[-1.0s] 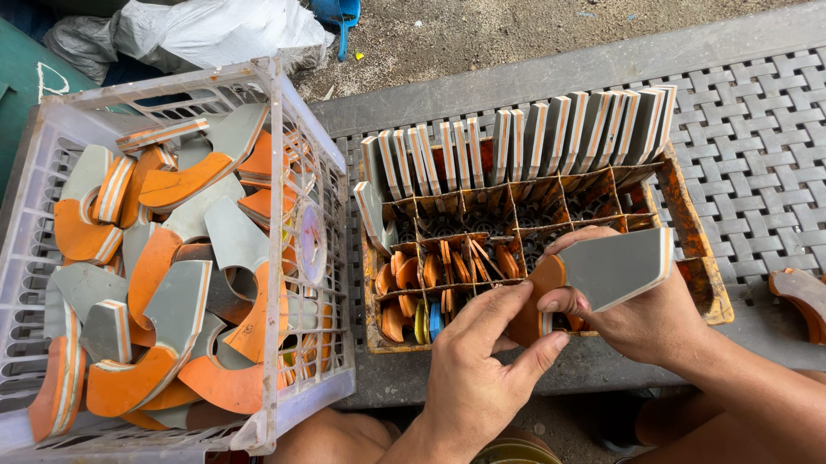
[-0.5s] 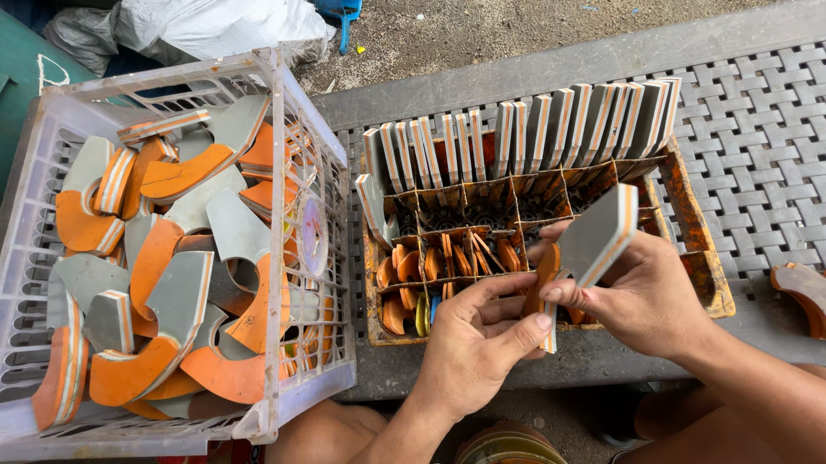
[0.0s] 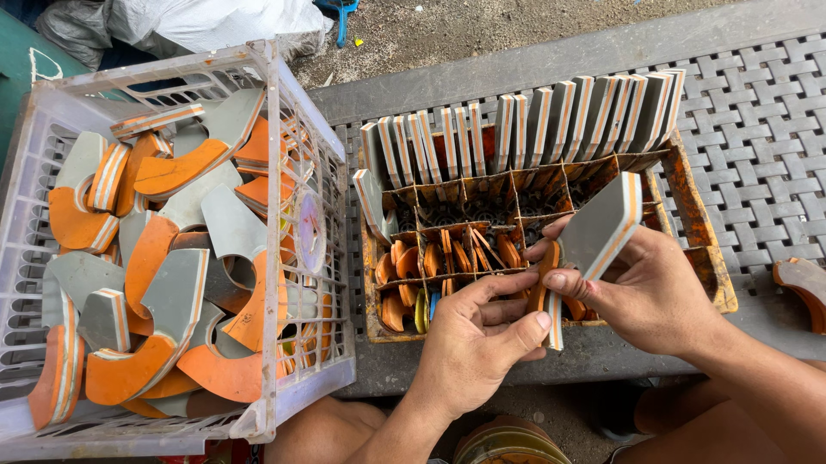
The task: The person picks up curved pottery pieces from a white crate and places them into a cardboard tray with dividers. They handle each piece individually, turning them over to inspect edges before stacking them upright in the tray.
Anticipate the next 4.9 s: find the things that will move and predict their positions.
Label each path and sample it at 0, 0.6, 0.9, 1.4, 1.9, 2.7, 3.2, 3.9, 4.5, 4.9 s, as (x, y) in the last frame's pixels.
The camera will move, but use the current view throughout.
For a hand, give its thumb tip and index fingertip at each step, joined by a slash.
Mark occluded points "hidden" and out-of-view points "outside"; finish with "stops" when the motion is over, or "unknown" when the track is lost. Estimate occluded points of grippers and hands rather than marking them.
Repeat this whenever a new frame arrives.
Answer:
grey and orange curved layered piece: (583, 247) (576, 257) (577, 262) (580, 270) (573, 272) (569, 225) (547, 243) (598, 342) (507, 278) (539, 270)
left hand: (544, 315)/(537, 280) (542, 314)/(542, 284) (538, 312)/(535, 282) (537, 312)/(534, 285) (537, 315)/(532, 288) (551, 309)/(538, 302) (572, 350)/(549, 304) (507, 307)/(598, 366) (494, 296)/(552, 328) (537, 312)/(531, 300)
right hand: (555, 277)/(551, 238) (543, 283)/(544, 242) (535, 281)/(532, 258) (533, 294)/(527, 267) (530, 294)/(527, 270) (564, 257)/(524, 255) (563, 283)/(523, 278) (652, 332)/(602, 319) (518, 291)/(531, 264) (560, 271)/(533, 268)

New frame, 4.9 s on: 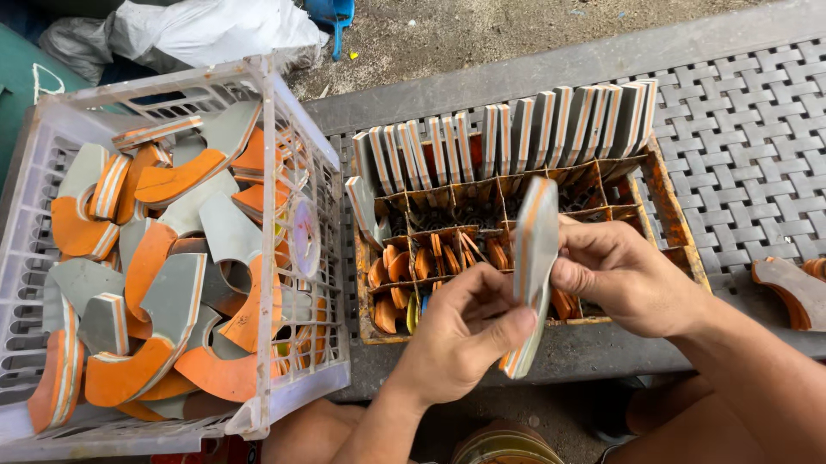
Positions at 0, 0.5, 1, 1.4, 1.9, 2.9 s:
grey and orange curved layered piece: (530, 273) (381, 239) (392, 251) (403, 264) (421, 257) (479, 271)
left hand: (528, 314)/(524, 302) (402, 267)/(392, 231) (418, 282)/(411, 245) (422, 287)/(414, 252) (439, 289)/(435, 258) (480, 300)/(479, 272)
right hand: (550, 275)/(525, 272) (559, 286)/(555, 269) (564, 248)/(574, 237) (557, 280)/(559, 270) (537, 313)/(536, 293) (604, 285)/(593, 280)

